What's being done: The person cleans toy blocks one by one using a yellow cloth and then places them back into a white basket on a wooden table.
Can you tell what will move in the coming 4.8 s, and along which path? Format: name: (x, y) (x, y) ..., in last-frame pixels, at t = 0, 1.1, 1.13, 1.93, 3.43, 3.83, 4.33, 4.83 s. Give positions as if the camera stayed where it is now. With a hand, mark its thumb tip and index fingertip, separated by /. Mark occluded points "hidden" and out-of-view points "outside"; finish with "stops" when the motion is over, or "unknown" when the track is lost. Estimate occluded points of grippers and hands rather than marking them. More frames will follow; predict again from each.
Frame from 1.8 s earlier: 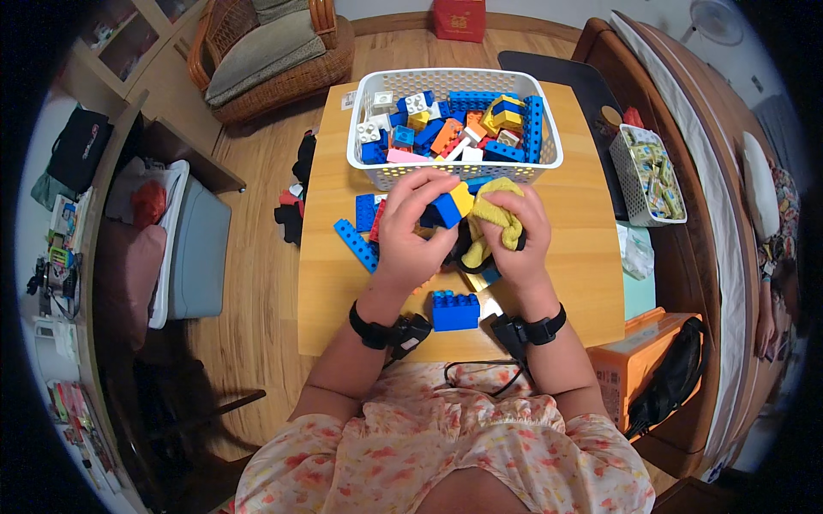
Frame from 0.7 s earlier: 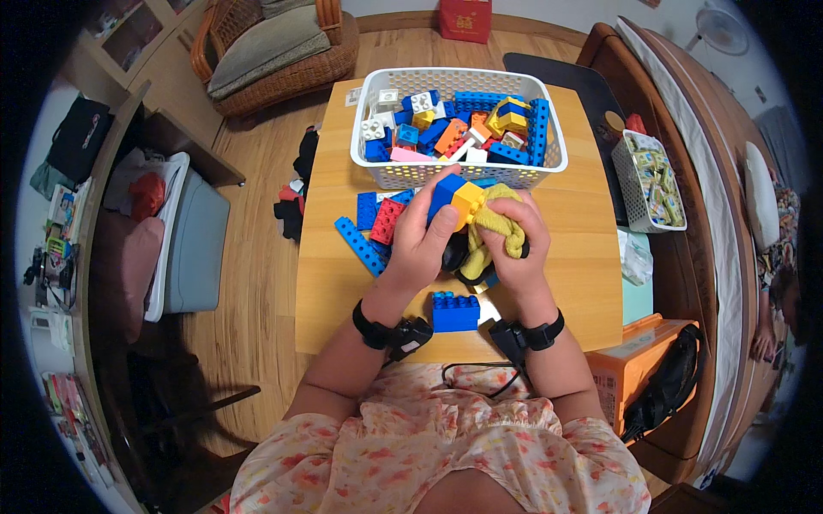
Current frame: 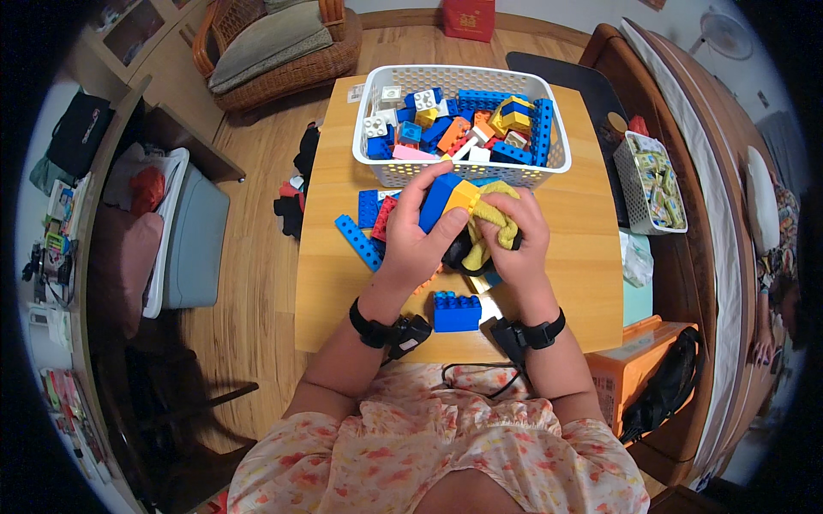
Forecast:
yellow cloth with black trim: (491, 224) (490, 228) (487, 230) (503, 223) (481, 237) (499, 228) (485, 233) (490, 225)
yellow and blue block stack: (451, 203) (454, 209) (452, 209) (464, 221) (455, 196) (462, 211) (453, 206) (445, 204)
left hand: (465, 212)/(446, 166) (435, 192)/(459, 179) (435, 193)/(457, 179) (475, 228)/(476, 195) (460, 202)/(458, 177) (443, 193)/(464, 179) (442, 191)/(451, 173) (419, 180)/(452, 175)
right hand: (478, 220)/(486, 199) (470, 237)/(479, 213) (470, 237)/(479, 213) (491, 216)/(498, 200) (465, 238)/(474, 215) (488, 220)/(499, 202) (471, 237)/(476, 211) (479, 226)/(485, 202)

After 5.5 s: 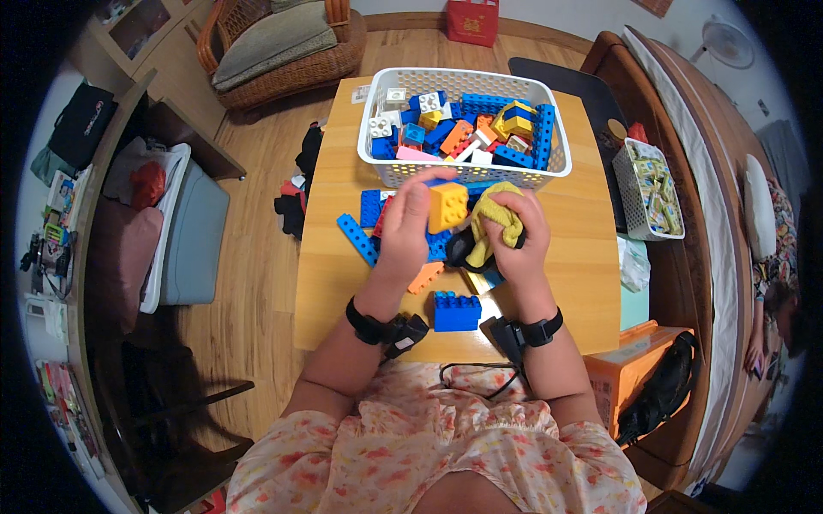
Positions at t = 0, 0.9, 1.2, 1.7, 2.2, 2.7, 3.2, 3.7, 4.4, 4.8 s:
yellow cloth with black trim: (494, 222) (489, 215) (491, 212) (490, 212) (516, 212) (513, 219) (510, 221) (475, 239) (487, 227) (487, 225)
yellow and blue block stack: (445, 207) hidden hidden hidden (461, 145) stops
blue brick with side holes: (512, 157) (512, 157) (512, 157) (508, 142) (492, 186) (461, 204) (462, 210) (444, 200) (426, 183) (420, 153)
left hand: (410, 179)/(445, 170) (460, 137)/(454, 121) (495, 153)/(493, 135) (503, 155)/(498, 136) (493, 190)/(482, 158) (445, 194)/(461, 185) (474, 214)/(473, 199) (428, 189)/(443, 177) (442, 188)/(426, 157) (419, 173)/(403, 142)
right hand: (484, 220)/(493, 200) (481, 210)/(493, 191) (482, 208)/(495, 190) (482, 207)/(497, 190) (512, 199)/(525, 183) (502, 214)/(512, 198) (503, 210)/(508, 197) (463, 243)/(470, 220) (477, 224)/(487, 206) (479, 221)/(488, 204)

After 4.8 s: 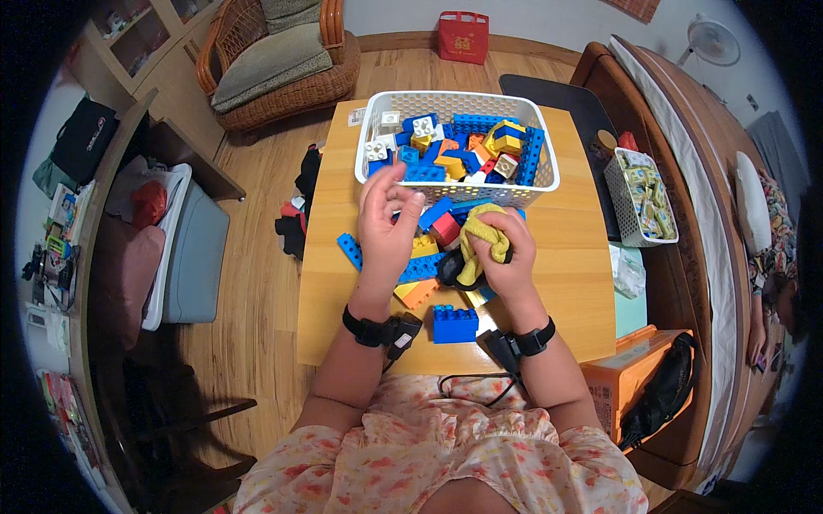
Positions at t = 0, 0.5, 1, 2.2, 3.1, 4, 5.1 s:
yellow cloth with black trim: (480, 240) (482, 238) (485, 237) (499, 231) (507, 227) (506, 228) (488, 242)
white, red and blue block stack: (442, 225) (444, 226) (446, 230) (465, 224) (455, 212) (464, 221) (457, 215)
left hand: (414, 193)/(397, 164) (442, 226)/(432, 204) (450, 240)/(444, 197) (476, 233)/(467, 195) (441, 212)/(436, 181) (472, 229)/(462, 196) (462, 228)/(457, 201)
right hand: (472, 237)/(480, 220) (475, 236)/(482, 221) (476, 235)/(484, 217) (488, 227)/(499, 211) (492, 225)/(504, 208) (491, 225)/(504, 210) (477, 244)/(484, 224)

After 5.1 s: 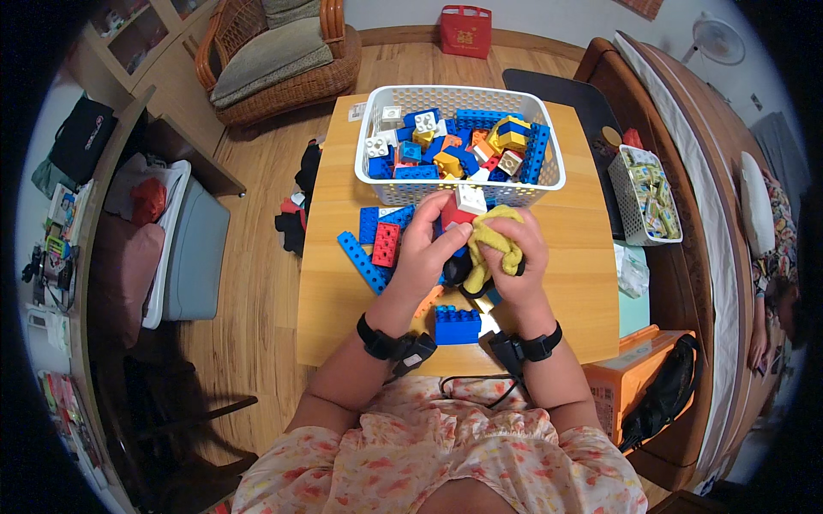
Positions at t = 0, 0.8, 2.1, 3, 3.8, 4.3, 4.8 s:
yellow cloth with black trim: (492, 243) (497, 237) (507, 233) (502, 239) (501, 231) (503, 230) (492, 240)
left hand: (465, 228)/(460, 200) (454, 215)/(458, 196) (450, 213)/(457, 186) (476, 234)/(470, 193) (452, 217)/(457, 184) (441, 206)/(457, 182) (440, 207)/(446, 178)
right hand: (481, 244)/(489, 224) (486, 236)/(495, 215) (493, 226)/(504, 211) (487, 233)/(498, 217) (489, 224)/(498, 209) (490, 224)/(500, 206) (479, 234)/(487, 217)

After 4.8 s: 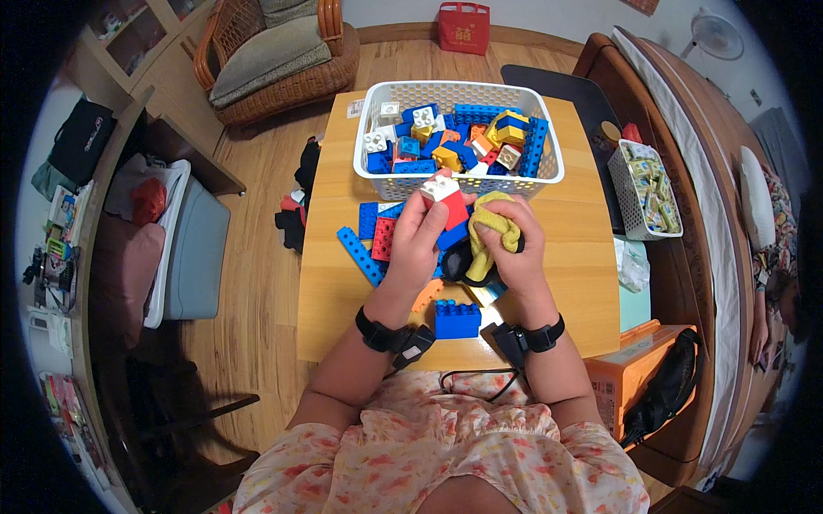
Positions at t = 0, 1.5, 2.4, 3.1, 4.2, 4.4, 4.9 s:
white, red and blue block stack: (447, 209) (461, 234) (396, 180) (416, 155) stops
left hand: (438, 201)/(444, 172) (470, 242)/(478, 203) (382, 183)/(369, 158) (459, 222)/(455, 192) (440, 197)/(452, 184) (444, 203)/(462, 189) (447, 201)/(459, 190)
right hand: (477, 227)/(486, 210) (487, 224)/(493, 208) (477, 224)/(484, 207) (489, 216)/(497, 202) (467, 242)/(471, 218) (483, 223)/(492, 204) (470, 238)/(475, 217)

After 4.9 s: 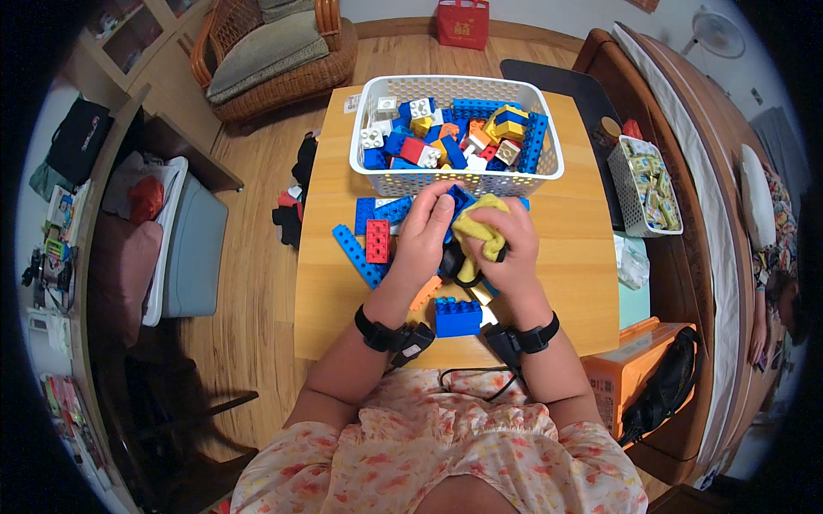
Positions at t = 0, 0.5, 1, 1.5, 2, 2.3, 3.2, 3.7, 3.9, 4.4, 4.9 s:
yellow cloth with black trim: (478, 231) (498, 232) (474, 233) (487, 233) (472, 243) (480, 237) (500, 220) (486, 228) (488, 225) stops
dark blue and light blue block stack: (455, 209) (454, 224) (449, 206) (454, 213) (449, 211) (454, 217) (458, 223) (444, 206) (401, 170) (407, 127) (407, 127)
left hand: (445, 197)/(457, 186) (474, 234)/(467, 204) (445, 198)/(446, 185) (449, 197)/(455, 181) (433, 191)/(447, 178) (445, 194)/(460, 187) (452, 201)/(466, 190) (431, 187)/(447, 181) (405, 175)/(402, 153) (422, 190)/(421, 172) (444, 225)/(449, 199)
right hand: (468, 235)/(473, 214) (486, 224)/(488, 210) (466, 238)/(470, 216) (476, 228)/(482, 208) (461, 250)/(463, 227) (468, 240)/(472, 219) (490, 217)/(500, 200) (475, 229)/(481, 208) (479, 221)/(486, 203) (481, 219)/(488, 203) (484, 214)/(492, 200)

